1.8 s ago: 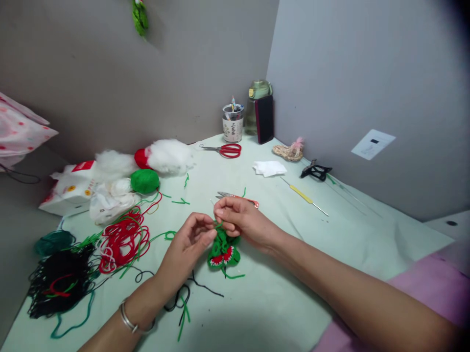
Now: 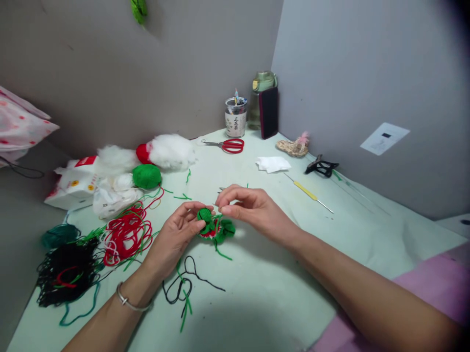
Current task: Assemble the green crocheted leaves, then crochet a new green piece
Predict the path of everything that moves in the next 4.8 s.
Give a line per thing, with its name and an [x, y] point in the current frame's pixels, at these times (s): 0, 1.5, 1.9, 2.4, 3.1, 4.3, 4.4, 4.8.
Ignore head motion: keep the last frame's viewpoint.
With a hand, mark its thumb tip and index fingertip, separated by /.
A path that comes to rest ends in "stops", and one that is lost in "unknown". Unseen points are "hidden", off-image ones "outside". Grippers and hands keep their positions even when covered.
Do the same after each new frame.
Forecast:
green crocheted leaf sprig with red trim: [214, 226] [210, 225] [207, 226] [209, 225] [215, 234] [221, 252] [220, 254] [213, 254]
metal yarn needle: [216, 208] [211, 219] [213, 217] [216, 216] [213, 216] hidden hidden hidden
left hand: [207, 217]/[204, 207] [210, 221]/[203, 210] [209, 223]/[199, 215] [209, 221]/[202, 211] [216, 230]/[205, 213] [222, 234]/[222, 232] [222, 236]/[226, 231] [215, 230]/[223, 224]
right hand: [219, 209]/[221, 213] [220, 221]/[217, 230] [210, 222]/[212, 228] [218, 225]/[213, 220] [214, 217]/[218, 224] [226, 192]/[239, 199] [226, 193]/[237, 200] [250, 167]/[256, 176]

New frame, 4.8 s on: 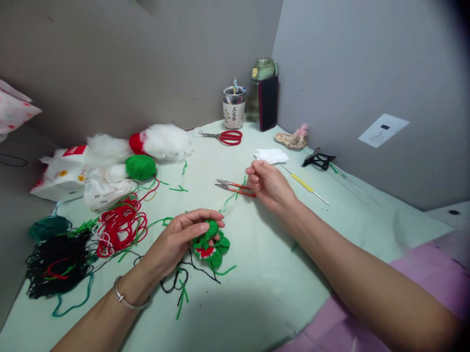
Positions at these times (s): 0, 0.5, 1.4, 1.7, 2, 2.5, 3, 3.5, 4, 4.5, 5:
green crocheted leaf sprig with red trim: [210, 244] [211, 230] [212, 233] [212, 230] [206, 221] [205, 214] [210, 208] [203, 204] [211, 228] [182, 219] [162, 202]
orange thread snips: [236, 188] [229, 188] [213, 208] [225, 190] [244, 195] stops
left hand: [212, 221]/[220, 215] [208, 214]/[206, 192] [212, 220]/[207, 192] [206, 211]/[203, 191] [197, 203]/[193, 187] [195, 211]/[194, 200] [199, 211]/[197, 212] [183, 200]/[180, 200] [193, 208]/[191, 211] [168, 189]/[170, 193] [132, 181]/[140, 165]
right hand: [248, 158]/[254, 168] [234, 191]/[234, 192] [218, 209]/[216, 216] [221, 194]/[222, 199] [215, 216]/[212, 200] [221, 219]/[210, 213] [220, 204]/[219, 201] [220, 198]/[219, 199] [198, 251]/[198, 228] [203, 258]/[179, 207] [192, 251]/[180, 215]

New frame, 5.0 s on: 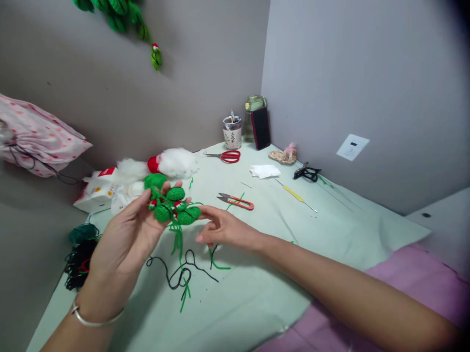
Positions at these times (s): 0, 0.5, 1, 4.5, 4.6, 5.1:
green crocheted leaf sprig with red trim: [173, 206] [156, 201] [191, 212] hidden hidden hidden
bunch of green yarn scraps: [177, 240] [177, 240] [177, 240] [177, 240] [177, 240] [208, 243]
left hand: [153, 191]/[160, 179] [134, 183]/[137, 172] [171, 191]/[170, 189] [168, 151]/[168, 141] [183, 188]/[180, 174] [215, 213]/[210, 193]
right hand: [194, 243]/[186, 218] [201, 237]/[195, 235] [201, 221]/[200, 225] [237, 201]/[236, 203] stops

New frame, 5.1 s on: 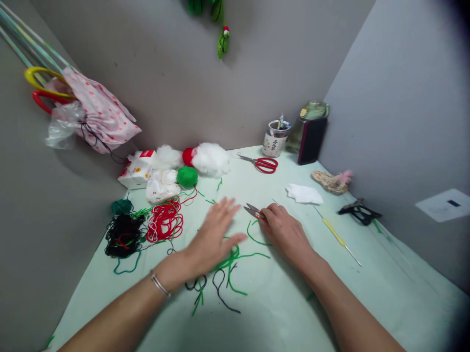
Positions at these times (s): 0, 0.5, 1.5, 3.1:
orange thread snips: [256, 212] [258, 211] [280, 209] [350, 192]
bunch of green yarn scraps: [229, 260] [228, 259] [233, 248] [312, 243]
loose black yarn strand: [201, 282] [201, 280] [202, 267] [222, 225]
left hand: [245, 235]/[241, 207] [227, 200]/[218, 185] [221, 237]/[221, 212] [321, 222]/[330, 205]
right hand: [262, 218]/[261, 219] [265, 215]/[262, 219] [286, 213]/[284, 216] [323, 190]/[318, 193]

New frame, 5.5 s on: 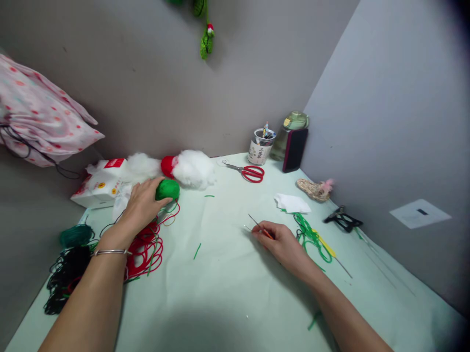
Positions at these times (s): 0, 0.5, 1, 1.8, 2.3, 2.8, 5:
metal yarn needle: [248, 229] [246, 230] [187, 201] outside [27, 107] hidden hidden
left hand: [172, 196]/[169, 182] [174, 194]/[173, 179] [244, 239]/[246, 245] [10, 99]/outside [40, 108]/[33, 103] [50, 108]/[13, 80] unknown
right hand: [255, 234]/[253, 240] [252, 234]/[253, 240] [246, 242]/[249, 250] [245, 236]/[252, 250] [245, 236]/[251, 249] [246, 237]/[250, 251] [263, 214]/[275, 190]

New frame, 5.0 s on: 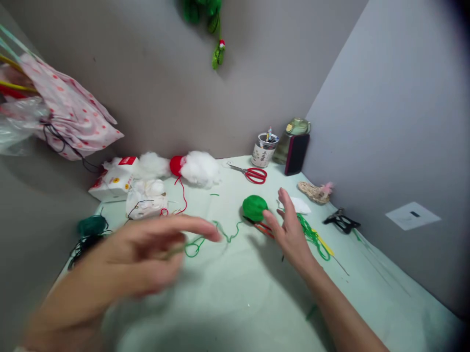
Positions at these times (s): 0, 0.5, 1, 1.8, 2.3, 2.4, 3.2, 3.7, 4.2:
bright green yarn ball: hidden [237, 193] [226, 188] stops
yellow-handled crochet hook: [325, 245] [325, 245] [325, 245] [325, 245] [325, 245] [325, 245] [321, 235] [302, 210] [300, 243]
right hand: [266, 210]/[277, 189] [276, 208]/[273, 222] [247, 236]/[238, 241] [249, 232]/[250, 245] [251, 240]/[251, 254] [252, 241]/[250, 255] [326, 240]/[320, 235] [303, 213]/[290, 220] [287, 248]/[274, 240]

